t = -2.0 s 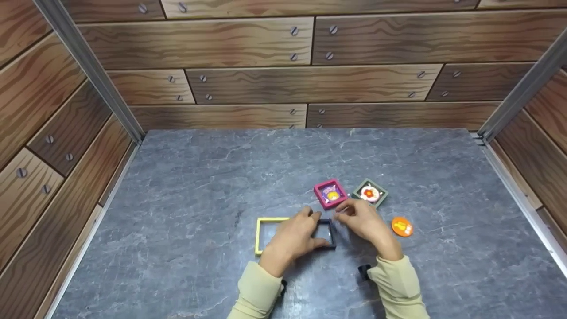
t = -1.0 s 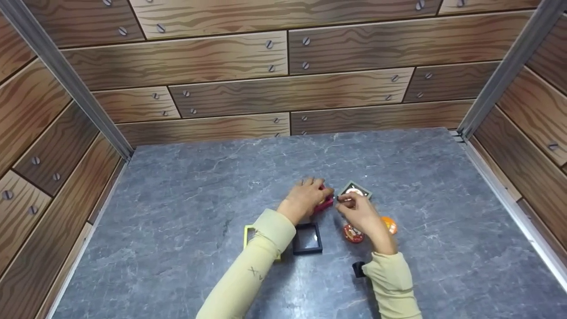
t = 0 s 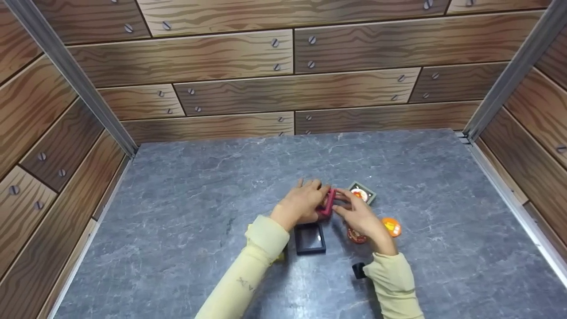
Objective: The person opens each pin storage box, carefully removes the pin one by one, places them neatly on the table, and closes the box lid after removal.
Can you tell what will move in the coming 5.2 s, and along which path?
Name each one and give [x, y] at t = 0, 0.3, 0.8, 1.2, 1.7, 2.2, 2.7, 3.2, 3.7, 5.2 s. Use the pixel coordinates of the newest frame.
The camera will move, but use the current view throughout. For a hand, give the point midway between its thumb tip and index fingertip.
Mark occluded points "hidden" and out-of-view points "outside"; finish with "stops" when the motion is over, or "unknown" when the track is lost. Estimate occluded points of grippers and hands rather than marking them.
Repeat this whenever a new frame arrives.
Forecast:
pink square pin box: [328, 203] [320, 207] [311, 215] [311, 220] [311, 217] [309, 218] [307, 219] [306, 215] [309, 217] [310, 219]
purple and yellow round pin: hidden [317, 208] [308, 216] [309, 223] [308, 221] hidden hidden hidden [306, 221] hidden
left hand: [332, 204] [329, 210] [322, 219] [325, 222] [323, 218] [314, 206] [317, 213] [316, 217] [321, 217] [322, 220]
right hand: [340, 201] [334, 202] [326, 209] [320, 210] [318, 208] [318, 207] [316, 210] [318, 204] [319, 206] [324, 211]

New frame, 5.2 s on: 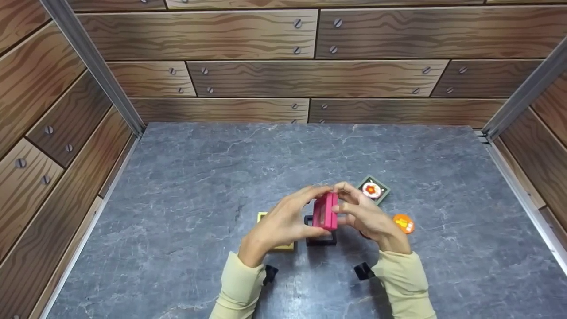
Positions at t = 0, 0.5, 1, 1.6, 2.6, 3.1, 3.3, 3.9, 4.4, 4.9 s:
pink square pin box: [325, 212] [323, 212] [303, 220] [295, 231] [276, 265] [271, 274] [270, 274] [269, 274] [266, 274] [259, 274]
purple and yellow round pin: hidden hidden [304, 226] [296, 234] [275, 268] [272, 278] [270, 276] stops
left hand: [337, 213] [331, 214] [310, 217] [298, 223] [275, 258] [270, 269] stops
right hand: [339, 205] [335, 205] [322, 214] [316, 228] [294, 267] [294, 279] [293, 277] [292, 274] [283, 272] [278, 277]

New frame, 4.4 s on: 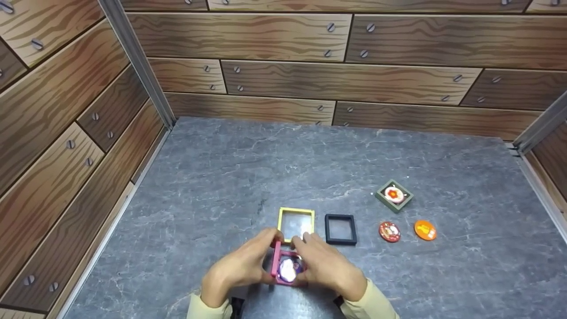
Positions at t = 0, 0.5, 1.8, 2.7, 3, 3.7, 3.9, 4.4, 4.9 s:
pink square pin box: [286, 267] [279, 266] [290, 270] [291, 272] [290, 273] [291, 275] [290, 275] [296, 273] [300, 272]
purple and yellow round pin: [289, 269] [286, 272] [377, 260] [394, 267] stops
left hand: [290, 264] [291, 265] [292, 266] [292, 266] [292, 266] [296, 268] [300, 268] [307, 270] [308, 271]
right hand: [302, 267] [297, 272] [379, 262] [392, 270] [392, 269] [316, 252] [300, 251] [306, 258] [309, 260]

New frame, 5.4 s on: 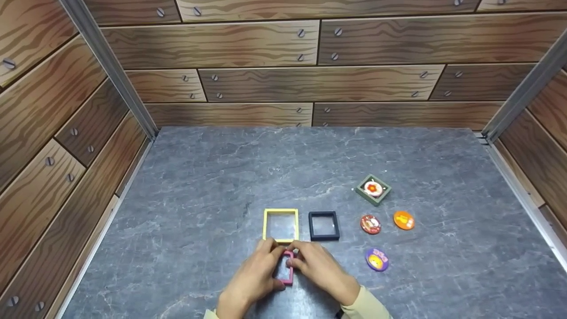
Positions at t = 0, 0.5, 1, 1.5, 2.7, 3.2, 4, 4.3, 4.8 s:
pink square pin box: [283, 268] [295, 265] [305, 266] [310, 263] stops
green square pin box: [372, 189] [372, 189] [372, 189] [372, 189] [386, 190] [382, 194] [366, 201] [354, 213] [353, 219]
white round pin with red flower: [372, 188] [372, 188] [372, 188] [372, 188] hidden hidden [364, 201] [350, 215] [350, 221]
left hand: [293, 268] [295, 268] [299, 265] [334, 227] [393, 190] [385, 196] [377, 206] [366, 214] [363, 219]
right hand: [294, 260] [295, 259] [301, 258] [326, 242] [397, 207] [400, 204] [388, 196] [369, 207] [361, 210]

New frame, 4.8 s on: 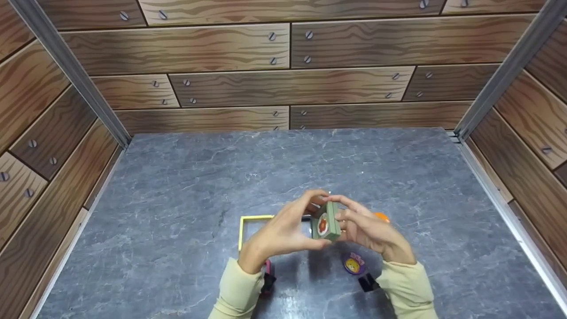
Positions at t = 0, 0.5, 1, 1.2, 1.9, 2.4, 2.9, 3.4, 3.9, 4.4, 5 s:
green square pin box: [326, 222] [328, 221] [312, 216] [310, 215] [307, 225] [303, 252] [299, 266] [301, 270] [292, 268] stops
white round pin with red flower: [323, 225] [324, 223] [310, 217] [308, 216] [306, 226] [302, 252] [300, 266] stops
left hand: [336, 223] [335, 221] [319, 215] [316, 211] [316, 226] [304, 249] [299, 263] [302, 267] stops
right hand: [335, 213] [340, 213] [332, 213] [332, 210] [326, 230] [325, 259] [323, 269] [324, 271] [307, 267] stops

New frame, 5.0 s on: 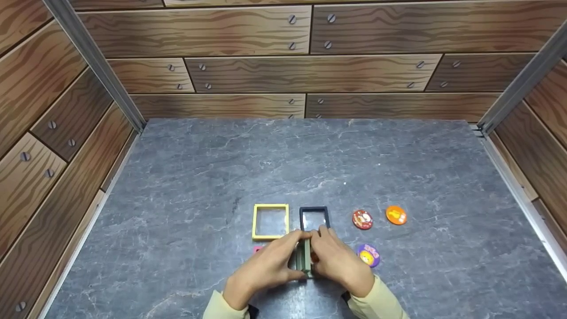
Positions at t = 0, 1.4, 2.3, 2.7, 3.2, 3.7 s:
white round pin with red flower: [314, 257] [323, 250] [399, 241] [405, 248] [406, 250] [408, 253]
right hand: [324, 258] [330, 261] [401, 244] [406, 251] [383, 239] [316, 246]

